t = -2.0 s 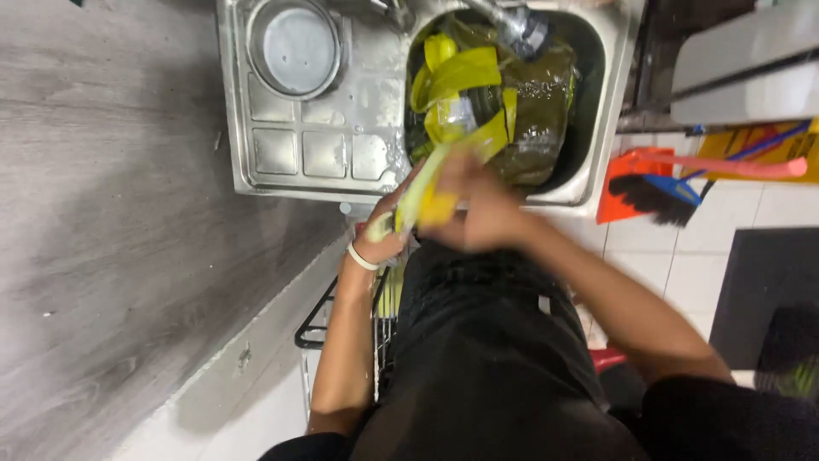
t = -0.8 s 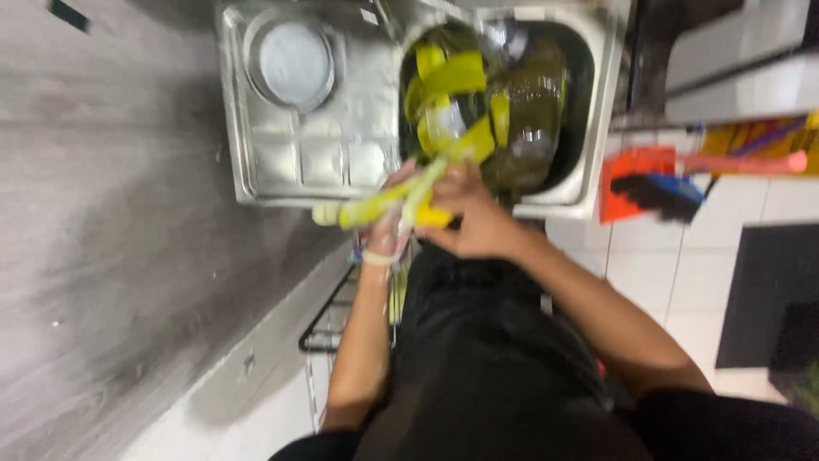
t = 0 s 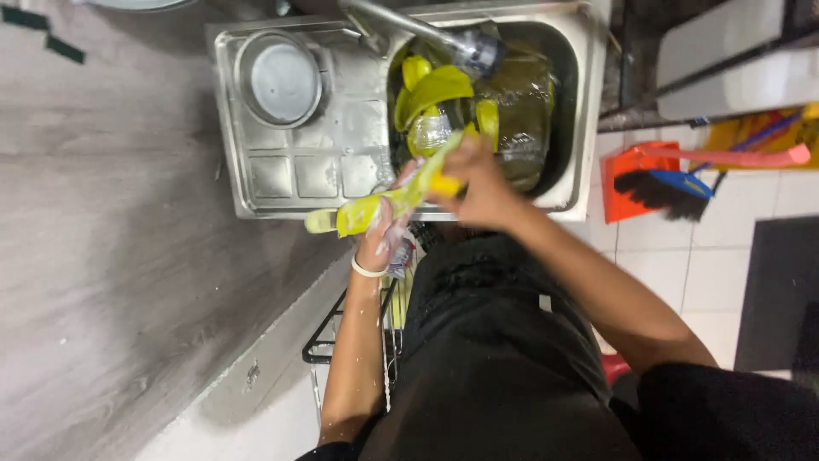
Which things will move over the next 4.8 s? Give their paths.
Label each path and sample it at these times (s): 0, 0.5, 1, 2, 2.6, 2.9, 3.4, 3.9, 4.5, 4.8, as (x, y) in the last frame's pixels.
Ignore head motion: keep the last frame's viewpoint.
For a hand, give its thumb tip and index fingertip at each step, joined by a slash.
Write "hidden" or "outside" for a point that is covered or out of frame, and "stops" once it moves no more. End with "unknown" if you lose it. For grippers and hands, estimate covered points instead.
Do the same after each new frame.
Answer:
yellow scrub brush: (442, 174) (436, 182) (426, 208) (445, 195) (440, 200) (416, 248) (425, 234) (432, 240) (435, 208) (429, 199)
olive and neon-yellow backpack: (476, 115) (492, 115) (486, 115) (505, 113) (487, 127) (485, 130) (490, 131) (489, 130) (491, 120) (493, 117)
left hand: (381, 188)/(412, 158) (375, 186)/(412, 161) (399, 178)/(436, 146) (399, 184)/(416, 143) (359, 200)/(381, 165) (400, 204)/(403, 179) (389, 181)/(415, 166) (410, 194)/(422, 175) (348, 211)/(365, 193) (371, 185)/(388, 159)
right hand: (416, 213)/(430, 200) (418, 210)/(435, 203) (419, 237)/(437, 227) (429, 242)/(441, 226) (427, 254)/(446, 240) (414, 274)/(418, 229) (422, 270)/(439, 248) (413, 272)/(440, 255) (428, 231)/(439, 222) (418, 212)/(436, 207)

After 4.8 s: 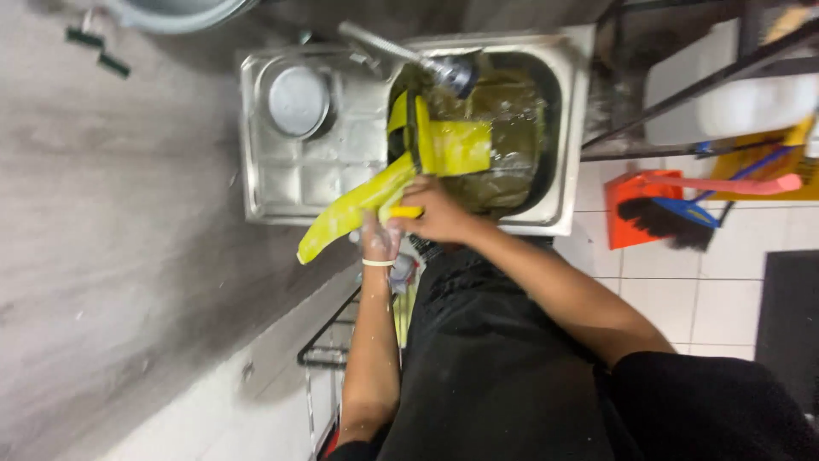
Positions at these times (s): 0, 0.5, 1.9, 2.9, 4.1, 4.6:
yellow scrub brush: (402, 207) (405, 198) (521, 178) (536, 63) (515, 175) (502, 107)
olive and neon-yellow backpack: (466, 141) (460, 146) (465, 145) (467, 151) (430, 143) (443, 122)
left hand: (356, 197)/(374, 176) (361, 204)/(381, 194) (422, 179)/(421, 179) (458, 231)/(447, 242) (366, 144)/(370, 142) (358, 165)/(354, 158)
right hand: (391, 219)/(409, 215) (394, 231)/(401, 219) (495, 192)/(511, 190) (505, 86)/(543, 74) (471, 186)/(499, 171) (433, 117)/(470, 104)

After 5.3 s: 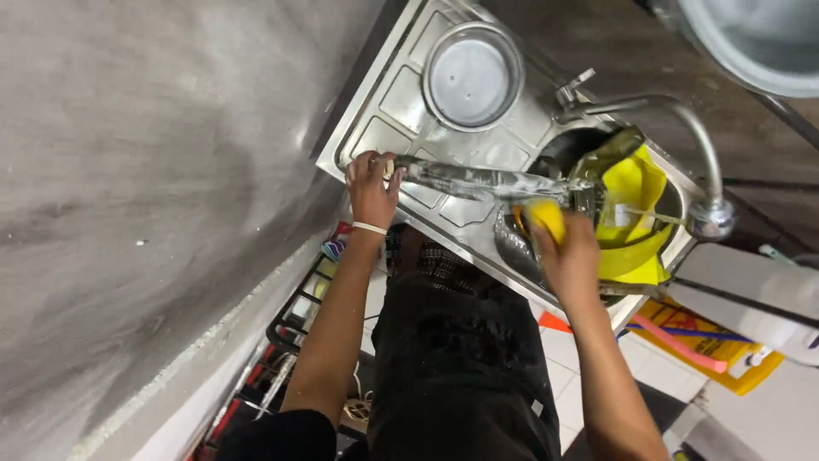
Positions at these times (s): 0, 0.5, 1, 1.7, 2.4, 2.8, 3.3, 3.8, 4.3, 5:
yellow scrub brush: (544, 222) (435, 81) (355, 140) (384, 146) (385, 159) (360, 176) (354, 185) (440, 186) (398, 167) (458, 175)
olive and neon-yellow backpack: (618, 215) (566, 205) (549, 193) (554, 208) (539, 235) (525, 261) (539, 245) (575, 212) (559, 213) (575, 205)
left hand: (402, 170)/(393, 156) (382, 184)/(379, 172) (389, 182)/(383, 187) (387, 180)/(390, 177) (412, 211)/(393, 191) (434, 193)/(401, 186) (433, 195)/(411, 190) (393, 172)/(396, 158) (382, 173)/(388, 162) (383, 173)/(387, 164)
right hand: (537, 224)/(559, 223) (421, 95)/(453, 106) (355, 152)/(376, 147) (380, 147)/(404, 154) (374, 156)/(399, 155) (345, 193)/(371, 178) (348, 196)/(362, 191) (430, 170)/(450, 184) (387, 161)/(404, 176) (438, 171)/(457, 182)

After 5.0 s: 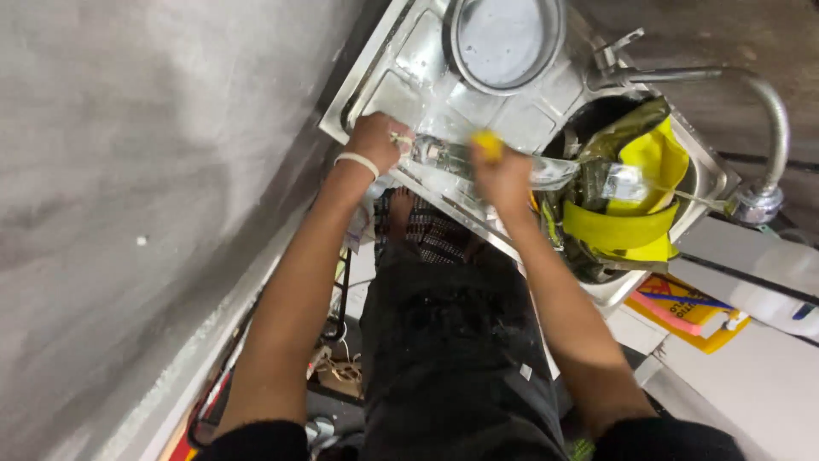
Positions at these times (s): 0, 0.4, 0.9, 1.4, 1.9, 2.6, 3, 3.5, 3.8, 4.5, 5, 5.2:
yellow scrub brush: (488, 150) (441, 141) (525, 148) (464, 151) (555, 152) (625, 225) (643, 278) (667, 253) (635, 255) (512, 35) (375, 130) (427, 171)
olive and neon-yellow backpack: (621, 190) (625, 194) (657, 195) (621, 183) (625, 174) (645, 190) (662, 191) (657, 201) (654, 203) (623, 192) (590, 195) (586, 200)
left hand: (402, 143)/(406, 133) (379, 144)/(390, 130) (481, 168)/(465, 152) (437, 144)/(423, 143) (437, 136)/(423, 141) (481, 122)/(478, 110) (644, 250)/(649, 210) (507, 213)/(488, 204) (438, 159)/(441, 149) (368, 161)/(379, 148) (389, 160)/(395, 152) (385, 168)/(390, 166)
right hand: (466, 144)/(485, 157) (430, 142)/(447, 143) (507, 152)/(539, 143) (477, 158)/(495, 149) (531, 159)/(550, 158) (640, 212)/(640, 214) (657, 269)/(657, 273) (658, 250)/(684, 251) (622, 252)/(651, 249) (516, 57)/(535, 26) (374, 147)/(388, 126) (416, 167)/(424, 151)

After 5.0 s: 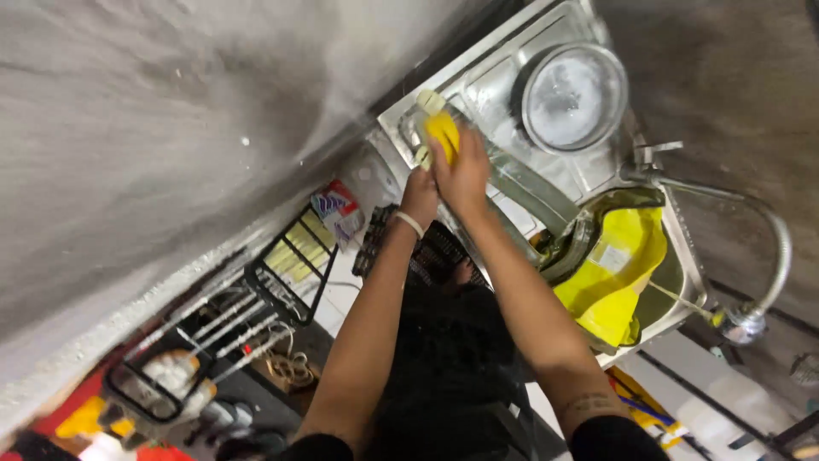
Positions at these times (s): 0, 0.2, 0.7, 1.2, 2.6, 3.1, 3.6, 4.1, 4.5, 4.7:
yellow scrub brush: (443, 136) (471, 190) (462, 167) (440, 151) (472, 217) (468, 213) (576, 87) (455, 171) (454, 183) (498, 238)
olive and neon-yellow backpack: (605, 266) (599, 270) (604, 265) (606, 261) (608, 273) (608, 277) (635, 269) (590, 269) (601, 270) (598, 265)
left hand: (434, 169)/(441, 165) (427, 175)/(428, 177) (438, 156)/(439, 162) (440, 151)/(458, 151) (487, 198)/(485, 176) (484, 204)/(486, 173) (444, 179)/(453, 167) (433, 170)/(444, 154) (443, 164)/(445, 151) (434, 154)/(439, 152)
right hand: (436, 150)/(455, 137) (462, 184)/(476, 172) (454, 173)/(468, 171) (433, 159)/(450, 146) (477, 216)/(466, 205) (474, 224)/(470, 204) (562, 106)/(590, 89) (461, 177)/(470, 164) (450, 190)/(464, 173) (492, 237)/(502, 222)

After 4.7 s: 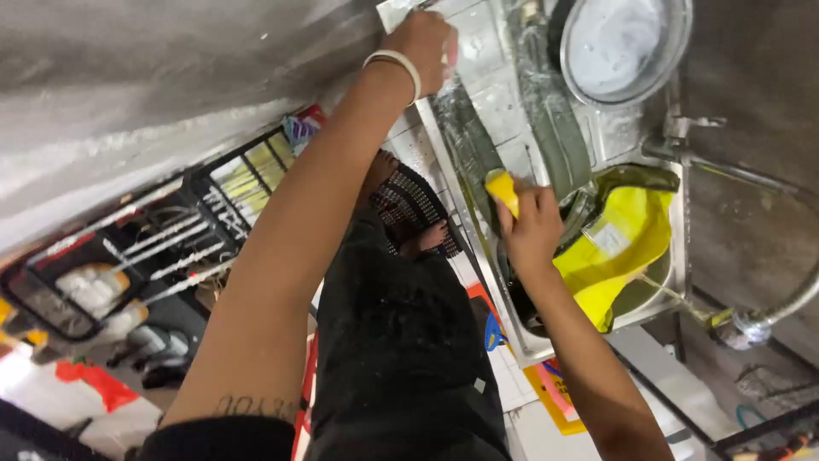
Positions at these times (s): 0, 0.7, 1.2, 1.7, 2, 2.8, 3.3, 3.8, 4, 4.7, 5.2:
yellow scrub brush: (503, 192) (454, 109) (509, 144) (526, 174) (497, 158) (543, 177) (606, 241) (579, 215) (567, 226) (563, 184) (537, 145)
olive and neon-yellow backpack: (612, 243) (616, 253) (647, 268) (626, 274) (629, 273) (647, 272) (649, 264) (648, 251) (646, 256) (644, 243) (636, 246)
left hand: (443, 73)/(450, 70) (436, 57)/(447, 54) (493, 147)/(526, 115) (487, 103)/(495, 92) (486, 99)/(492, 88) (503, 95)/(508, 84) (478, 92)/(503, 90) (535, 170)/(531, 148) (538, 170)/(535, 151) (514, 154)/(524, 144) (482, 126)/(520, 109)
right hand: (496, 190)/(512, 172) (448, 114)/(473, 90) (493, 155)/(531, 144) (512, 185)/(536, 187) (491, 183)/(507, 190) (518, 176)/(537, 189) (585, 241)/(610, 238) (540, 233)/(553, 220) (533, 233)/(558, 220) (534, 178)/(558, 178) (489, 158)/(517, 140)

